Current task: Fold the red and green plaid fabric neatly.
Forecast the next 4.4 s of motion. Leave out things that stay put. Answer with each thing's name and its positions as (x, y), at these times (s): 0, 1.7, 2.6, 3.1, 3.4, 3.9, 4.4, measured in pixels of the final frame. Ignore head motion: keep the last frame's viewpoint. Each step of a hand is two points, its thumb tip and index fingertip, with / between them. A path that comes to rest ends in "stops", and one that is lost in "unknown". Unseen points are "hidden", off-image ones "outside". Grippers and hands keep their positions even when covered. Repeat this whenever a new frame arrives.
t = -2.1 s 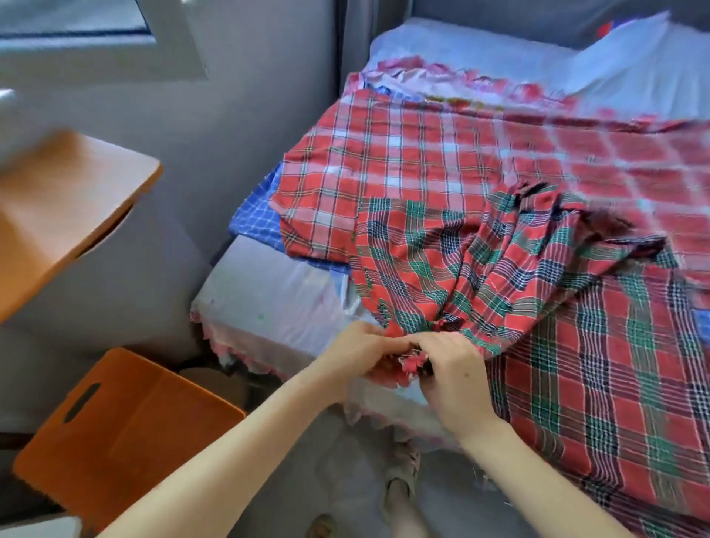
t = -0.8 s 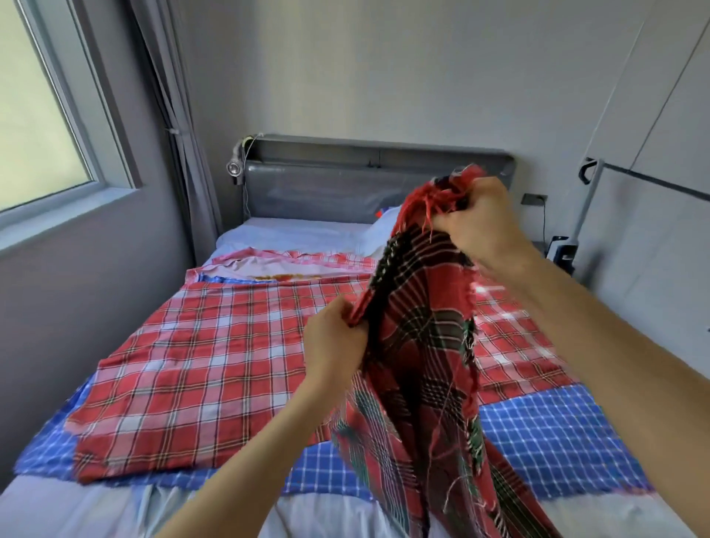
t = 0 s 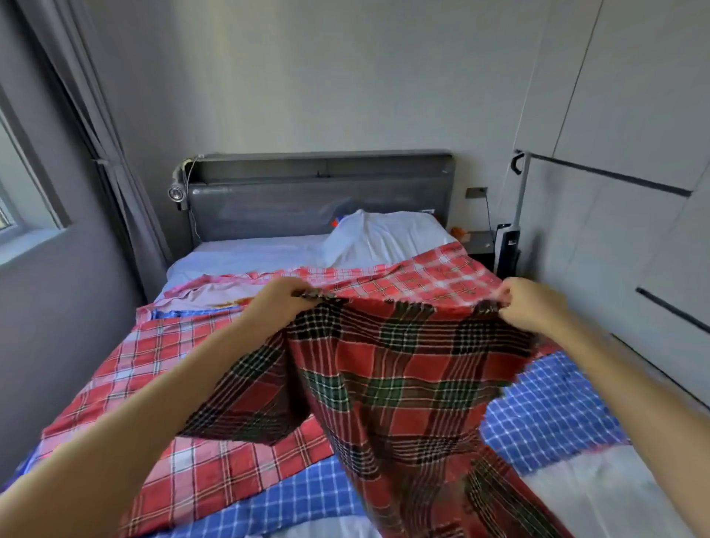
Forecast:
red and green plaid fabric: (399, 399) (287, 249) (281, 352) (276, 432) (297, 499) outside (330, 463)
left hand: (316, 301)/(317, 304) (173, 143)/(161, 140) unknown
right hand: (497, 310)/(495, 297) (389, 165)/(391, 168) unknown

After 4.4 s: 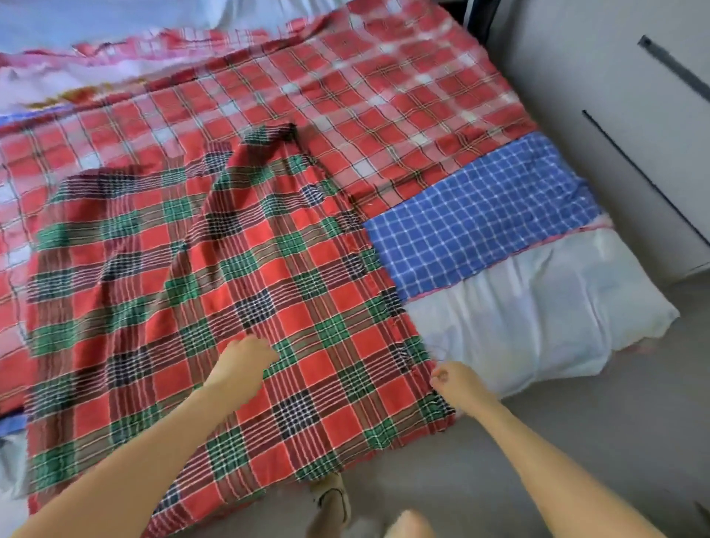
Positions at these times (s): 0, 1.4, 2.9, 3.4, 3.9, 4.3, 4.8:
red and green plaid fabric: (227, 311) (316, 304) (244, 199) (249, 222) (259, 220) (243, 208) (241, 217)
left hand: (253, 363)/(276, 354) (382, 262)/(379, 260) (225, 158)/(239, 156) (248, 135)/(246, 139) (252, 135)/(253, 137) (238, 142)/(241, 146) (207, 150)/(207, 153)
right hand: (431, 379)/(432, 383) (420, 346)/(434, 344) (307, 176)/(317, 178) (284, 137)/(290, 134) (289, 123)/(290, 114) (285, 137)/(291, 143) (312, 114)/(312, 118)

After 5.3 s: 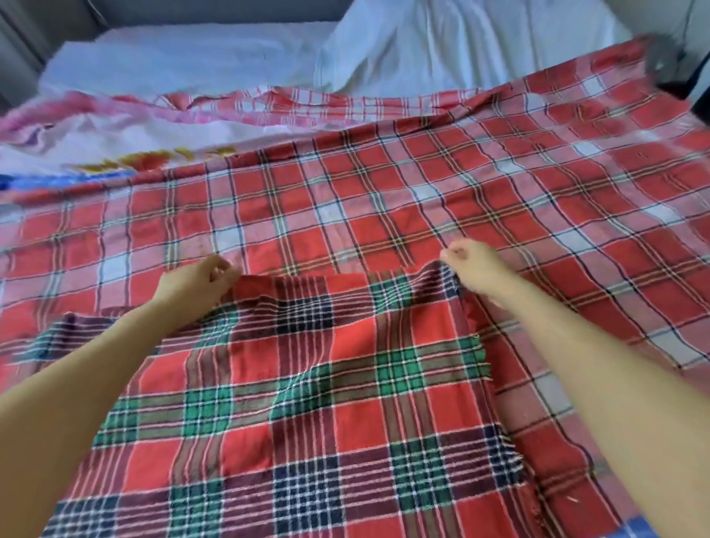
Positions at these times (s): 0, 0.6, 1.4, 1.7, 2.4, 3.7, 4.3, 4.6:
red and green plaid fabric: (294, 416) (271, 424) (158, 446) (149, 468) (172, 487) (132, 468) (79, 496) (36, 515)
left hand: (239, 265)/(229, 270) (157, 282)/(155, 275) (24, 377)/(9, 377) outside (36, 427)/(17, 440) outside outside outside
right hand: (440, 254)/(444, 264) (440, 279)/(437, 245) (255, 311)/(251, 316) (263, 355)/(278, 364) (113, 352)/(121, 333) (5, 390)/(26, 396) (48, 426)/(54, 444) (24, 419)/(31, 432)

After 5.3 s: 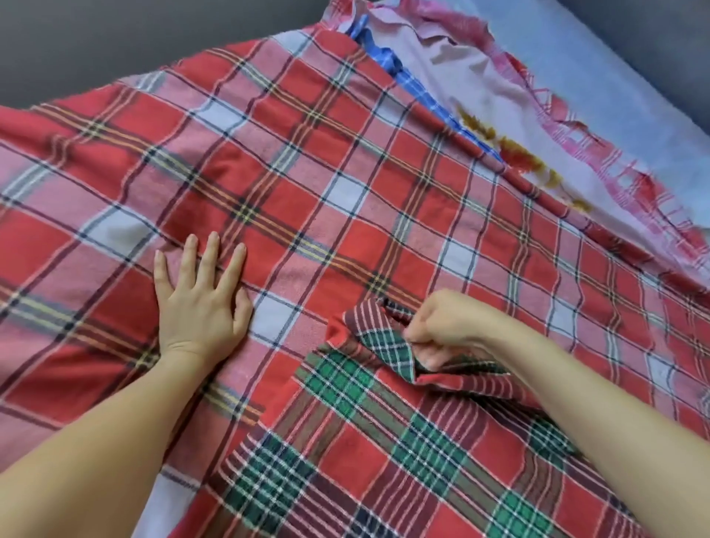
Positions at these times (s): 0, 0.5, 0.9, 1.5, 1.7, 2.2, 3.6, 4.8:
red and green plaid fabric: (422, 460) (425, 455) (422, 422) (426, 426) (428, 431) (438, 425) (393, 443) outside
left hand: (240, 291)/(236, 250) (240, 290)/(236, 249) (240, 288)/(235, 249) (238, 289)/(234, 250) (239, 289)/(234, 250) (240, 288)/(236, 249) (240, 286)/(235, 247) (308, 382)/(301, 333)
right hand: (408, 339)/(417, 346) (445, 283)/(432, 286) (401, 267)/(402, 279) (420, 270)/(419, 267) (395, 289)/(393, 294) (410, 253)/(421, 259) (388, 265)/(413, 284) outside

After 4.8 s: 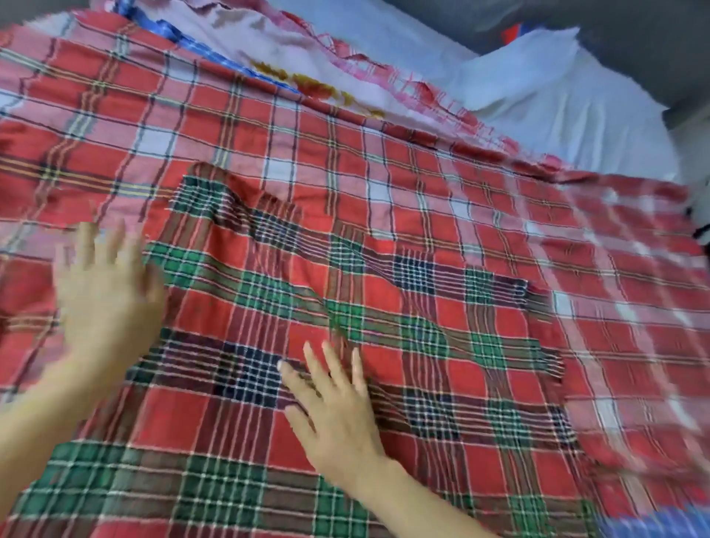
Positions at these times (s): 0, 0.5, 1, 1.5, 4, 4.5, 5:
red and green plaid fabric: (322, 410) (367, 384) (386, 371) (384, 371) outside outside outside
left hand: (156, 279)/(141, 251) (359, 339)/(330, 316) (370, 305)/(348, 278) (366, 259)/(358, 235) unknown
right hand: (286, 401)/(278, 361) (533, 343)/(543, 336) (504, 283)/(508, 287) (530, 279)/(553, 259) unknown

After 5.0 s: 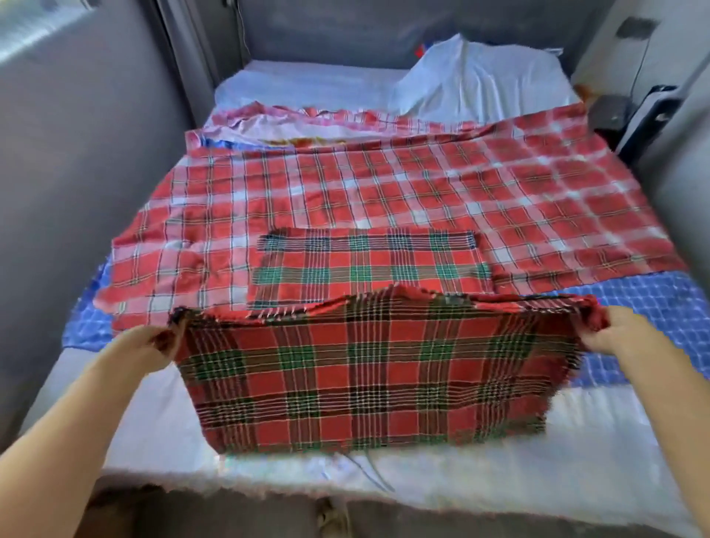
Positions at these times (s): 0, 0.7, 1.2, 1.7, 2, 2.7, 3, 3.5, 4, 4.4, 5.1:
red and green plaid fabric: (372, 344) (367, 294) (360, 311) (349, 329) (357, 310) (318, 319) (310, 313) (312, 310) (300, 327) (304, 455) (326, 398)
left hand: (187, 316)/(185, 315) (244, 236)/(249, 229) (258, 246)/(262, 250) (418, 356)/(416, 342) (407, 380)/(410, 373) (233, 357)/(240, 364) (237, 374)/(229, 369) (242, 383)/(237, 384) (210, 406)/(212, 397) (172, 522)/(169, 515) (258, 322)/(261, 325)
right hand: (593, 314)/(582, 303) (498, 232)/(490, 220) (470, 244)/(464, 244) (488, 359)/(500, 367) (470, 326)/(469, 309) (243, 386)/(246, 349) (331, 381)/(334, 350) (356, 388)/(370, 362) (367, 410)/(356, 384) outside (399, 343)/(396, 344)

